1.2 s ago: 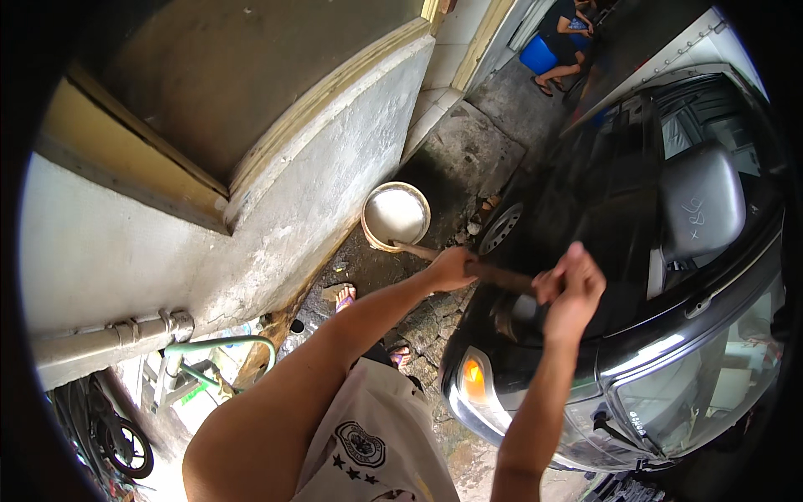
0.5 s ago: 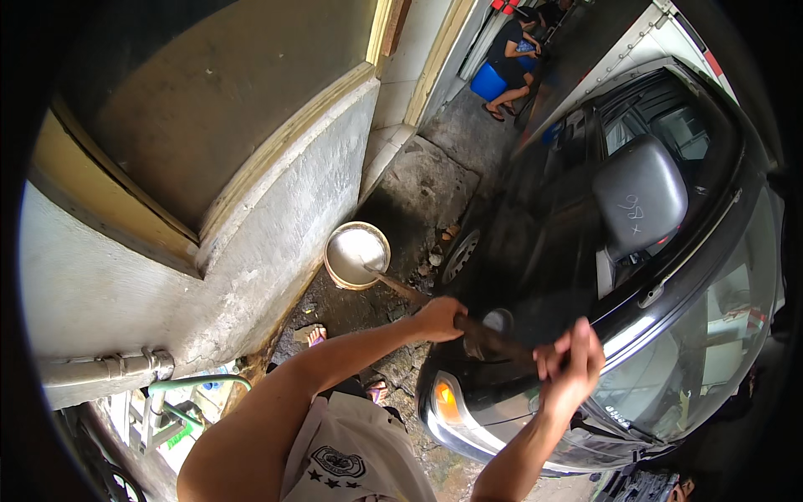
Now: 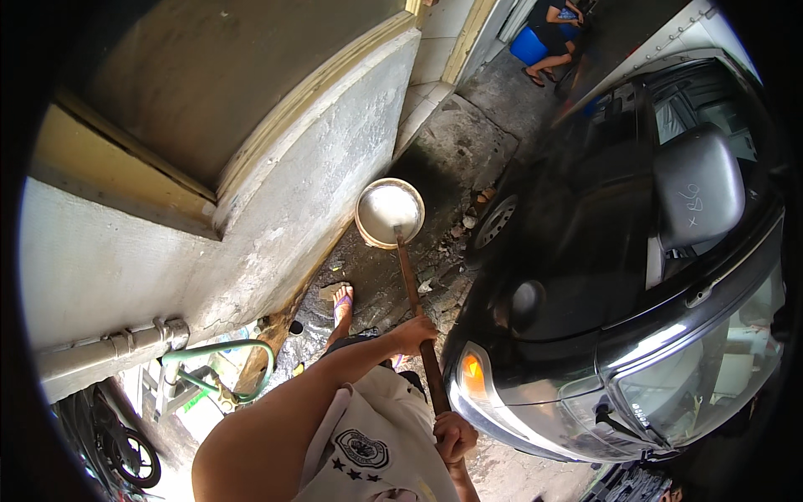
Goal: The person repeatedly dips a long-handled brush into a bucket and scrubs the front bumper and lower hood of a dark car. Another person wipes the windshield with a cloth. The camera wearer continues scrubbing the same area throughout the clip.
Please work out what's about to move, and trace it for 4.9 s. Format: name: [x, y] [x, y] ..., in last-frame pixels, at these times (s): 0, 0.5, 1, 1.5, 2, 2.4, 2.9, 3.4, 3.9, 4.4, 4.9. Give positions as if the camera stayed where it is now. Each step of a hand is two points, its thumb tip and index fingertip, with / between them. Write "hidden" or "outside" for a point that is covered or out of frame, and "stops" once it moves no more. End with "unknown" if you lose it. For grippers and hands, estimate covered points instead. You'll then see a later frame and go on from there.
long wooden stick: [423, 333] [491, 280] [421, 332] [470, 270] [425, 333] [483, 275] [422, 335] [465, 263] [435, 321] [457, 284] [474, 320]
left hand: [428, 348]/[431, 341] [489, 289]/[490, 280] [430, 358]/[433, 350] [471, 281]/[472, 272] [431, 357]/[437, 348] [480, 286]/[482, 277] [429, 365]/[435, 354] [461, 282]/[459, 275] [444, 346]/[448, 334] [451, 294]/[451, 288] [467, 328]/[469, 318]
right hand: [456, 423]/[444, 430] [626, 273]/[599, 307] [465, 427]/[451, 438] [588, 254]/[566, 286] [498, 419]/[478, 432] [611, 254]/[592, 287] [503, 423]/[485, 434] [590, 271]/[567, 292] [537, 405]/[516, 419] [564, 298]/[541, 324] [582, 377]/[555, 395]

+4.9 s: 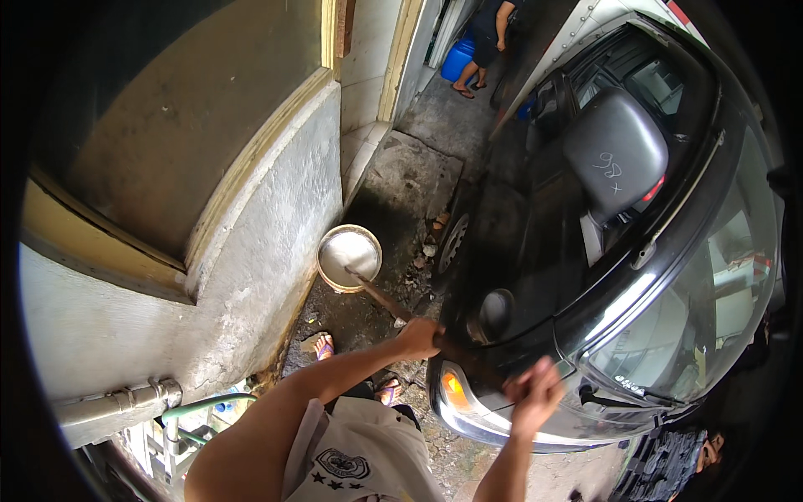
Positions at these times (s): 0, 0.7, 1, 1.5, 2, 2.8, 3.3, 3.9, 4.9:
long wooden stick: [434, 338] [386, 364] [436, 332] [401, 345] [452, 326] [432, 352] [417, 338] [448, 329] [421, 301]
left hand: [436, 348]/[437, 338] [399, 383]/[401, 378] [444, 343]/[446, 332] [409, 350]/[408, 347] [446, 330]/[445, 322] [427, 358]/[431, 349] [418, 342]/[417, 337] [440, 338]/[441, 330] [423, 317]/[426, 306]
right hand: [545, 364]/[523, 387] [423, 443]/[421, 453] [552, 359]/[532, 383] [454, 391]/[447, 412] [549, 343]/[527, 369] [507, 394]/[491, 411] [470, 370]/[463, 391] [554, 334]/[531, 359] [493, 287]/[481, 315]

